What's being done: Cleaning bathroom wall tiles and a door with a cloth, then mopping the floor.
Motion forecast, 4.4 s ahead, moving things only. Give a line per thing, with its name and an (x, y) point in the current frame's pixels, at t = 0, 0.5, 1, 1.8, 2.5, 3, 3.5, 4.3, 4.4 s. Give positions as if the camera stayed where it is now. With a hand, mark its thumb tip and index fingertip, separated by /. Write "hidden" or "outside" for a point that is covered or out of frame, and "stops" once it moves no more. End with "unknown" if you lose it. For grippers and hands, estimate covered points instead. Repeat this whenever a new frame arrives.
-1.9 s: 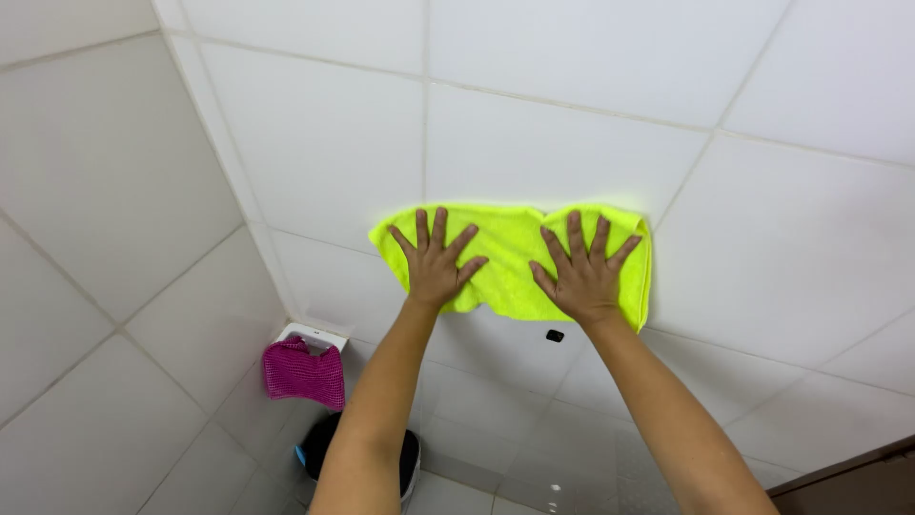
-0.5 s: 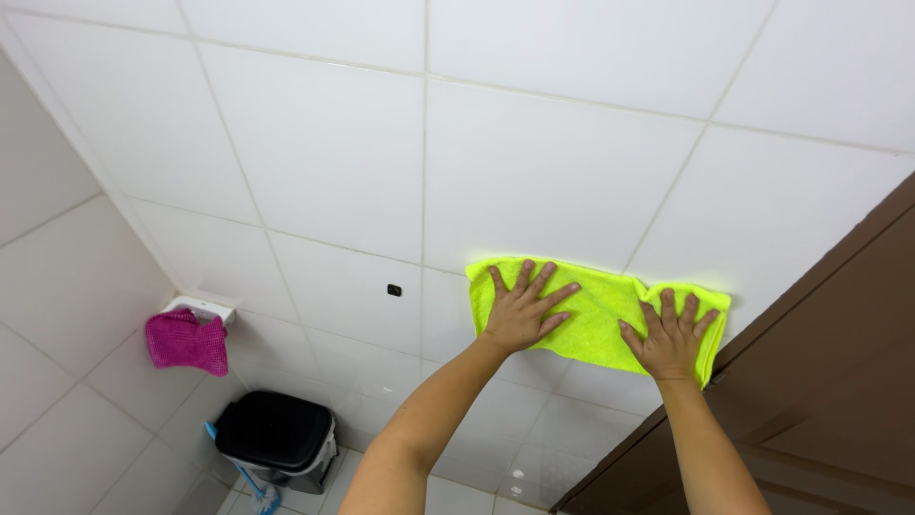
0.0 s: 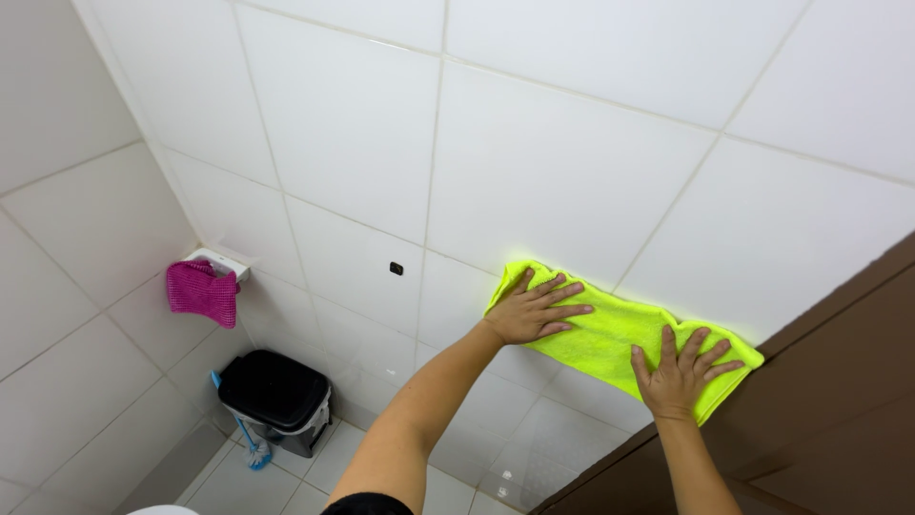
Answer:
neon yellow cleaning cloth: (615, 338) (543, 252) (444, 161) (356, 83) (317, 132) (323, 122) (309, 86) (220, 117) (218, 144)
left hand: (572, 327)/(591, 306) (498, 242)/(514, 215) (402, 150)/(409, 119) (319, 87)/(317, 55) (294, 135)/(285, 112) (313, 106)/(284, 66) (300, 57)/outside (178, 101)/(151, 64) (184, 124)/(158, 90)
right hand: (633, 347)/(666, 325) (568, 265)/(593, 230) (463, 164)/(477, 113) (365, 90)/(372, 19) (322, 130)/(314, 80) (327, 130)/(324, 86) (315, 98)/(322, 38) (228, 130)/(227, 78) (229, 157)/(221, 107)

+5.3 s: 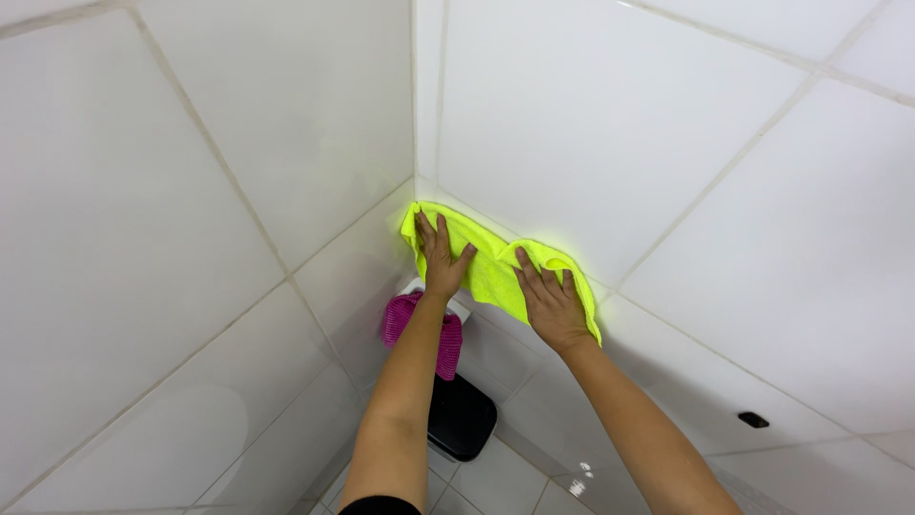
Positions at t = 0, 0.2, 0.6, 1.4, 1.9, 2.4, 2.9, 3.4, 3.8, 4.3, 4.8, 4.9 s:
neon yellow cleaning cloth: (495, 275) (488, 283) (502, 304) (651, 272) (613, 321) (576, 342) (617, 374) (724, 431) (798, 451) (830, 408) (778, 411) (775, 418)
left hand: (475, 245)/(440, 213) (469, 257)/(434, 227) (482, 281)/(447, 255) (649, 247)/(613, 191) (601, 299)/(565, 260) (557, 327)/(528, 295) (609, 372)/(579, 328) (731, 443)/(696, 383) outside/(799, 438) (787, 366)/(789, 324) (759, 381)/(743, 331) (760, 391)/(749, 343)
right hand: (532, 289)/(522, 262) (529, 299)/(516, 274) (543, 321)/(527, 298) (676, 306)/(684, 284) (643, 346)/(647, 326) (610, 366)/(607, 342) (638, 410)/(646, 386) (724, 461)/(741, 433) (779, 472)/(799, 445) (866, 425)/(900, 393) (803, 429)/(832, 405) (803, 433)/(830, 412)

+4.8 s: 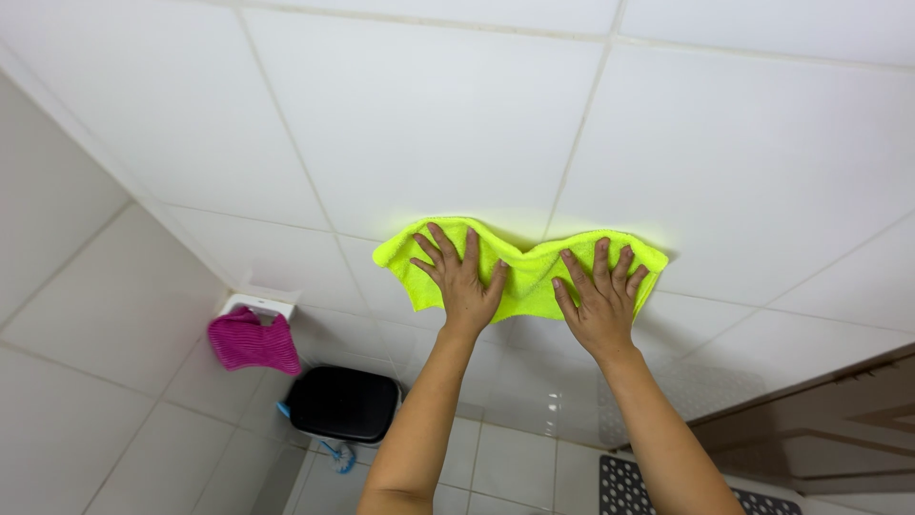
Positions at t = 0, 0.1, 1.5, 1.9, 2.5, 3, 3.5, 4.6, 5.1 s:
neon yellow cleaning cloth: (528, 278) (531, 284) (684, 341) (631, 359) (663, 363) (858, 305) (888, 309) (737, 363) (689, 364)
left hand: (503, 260)/(472, 224) (510, 267)/(484, 232) (655, 343)/(636, 318) (608, 362)/(587, 339) (654, 378)/(626, 336) (836, 313)/(800, 266) outside (717, 375)/(725, 347) (664, 370)/(668, 351)
right hand: (555, 282)/(563, 253) (560, 286)/(568, 258) (705, 347)/(729, 324) (663, 383)/(662, 353) (695, 381)/(712, 352) (914, 302)/outside (879, 302)/(912, 264) (741, 357)/(808, 340) (701, 358)/(746, 349)

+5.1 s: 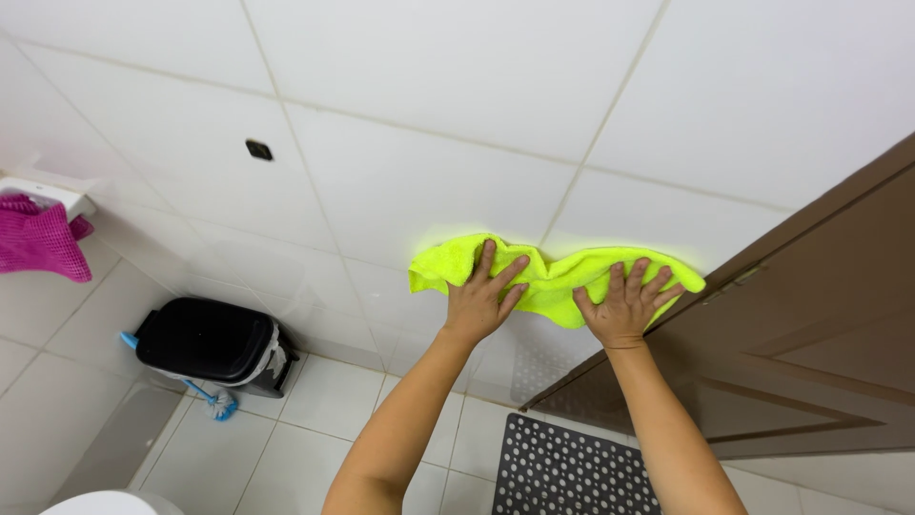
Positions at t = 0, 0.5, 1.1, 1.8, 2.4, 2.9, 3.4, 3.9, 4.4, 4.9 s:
neon yellow cleaning cloth: (553, 282) (534, 316) (518, 353) (476, 301) (355, 250) (375, 306) (327, 260) (287, 220) (358, 283) (426, 341)
left hand: (522, 287)/(525, 261) (508, 320)/(504, 300) (496, 361)/(485, 333) (450, 307)/(444, 271) (324, 246)/(296, 217) (358, 310)/(338, 291) (303, 243)/(281, 215) (297, 223)/(262, 184) (328, 280)/(318, 259) (407, 350)/(394, 325)
right hand: (577, 283)/(618, 262) (557, 313)/(588, 300) (538, 345)/(557, 332) (500, 316)/(508, 275) (384, 260)/(376, 228) (399, 309)/(387, 288) (355, 267)/(346, 239) (300, 225)/(290, 194) (380, 278)/(371, 258) (448, 345)/(447, 328)

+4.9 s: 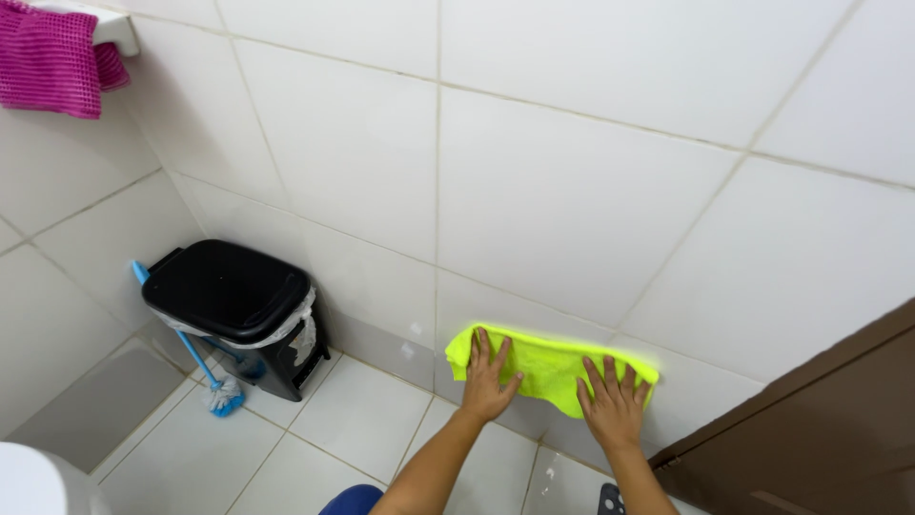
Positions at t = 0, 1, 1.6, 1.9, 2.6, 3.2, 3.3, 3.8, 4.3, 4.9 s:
neon yellow cleaning cloth: (550, 369) (804, 260) (643, 380) (582, 393) (506, 210) (433, 222) (439, 228) (468, 197) (370, 207) (278, 163)
left hand: (522, 376)/(510, 338) (807, 307)/(834, 224) (635, 411)/(637, 367) (572, 422)/(585, 384) (453, 197)/(457, 164) (399, 223)/(389, 200) (411, 238)/(399, 217) (466, 202)/(434, 167) (349, 206)/(363, 182) (236, 144)/(226, 112)
right hand: (578, 381)/(586, 356) (783, 264)/(877, 204) (645, 380)/(658, 357) (591, 418)/(604, 394) (535, 210)/(542, 169) (449, 218)/(442, 179) (457, 224)/(444, 189) (476, 231)/(481, 204) (367, 222)/(366, 181) (281, 158)/(267, 113)

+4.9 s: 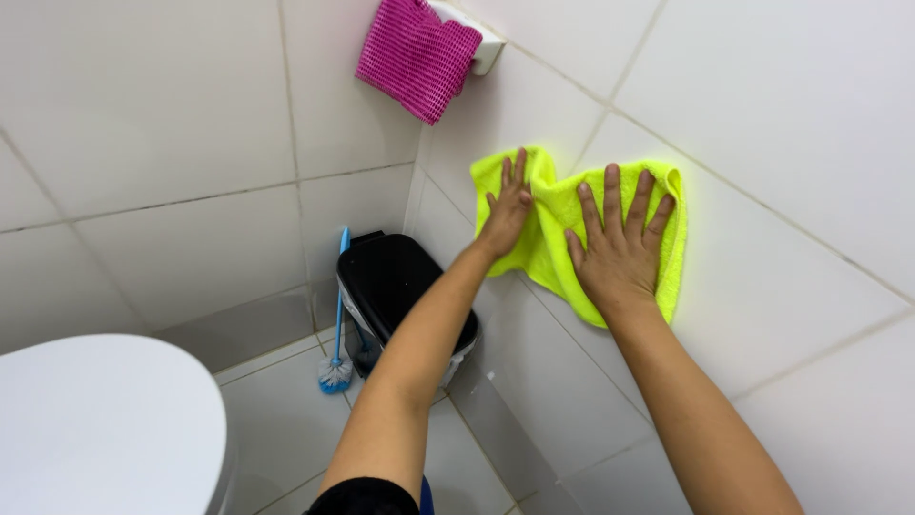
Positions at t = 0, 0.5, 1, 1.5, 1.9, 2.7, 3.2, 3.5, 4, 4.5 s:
neon yellow cleaning cloth: (558, 232) (517, 209) (533, 307) (608, 402) (653, 426) outside outside outside outside hidden
left hand: (531, 197)/(525, 155) (483, 174)/(485, 156) (492, 272)/(484, 260) (552, 354)/(537, 331) (645, 405)/(644, 368) (655, 510)/(650, 463) outside outside outside unknown
right hand: (570, 233)/(586, 185) (536, 215)/(539, 176) (562, 316)/(554, 283) (642, 440)/(639, 403) (665, 447)/(664, 402) outside outside outside outside unknown

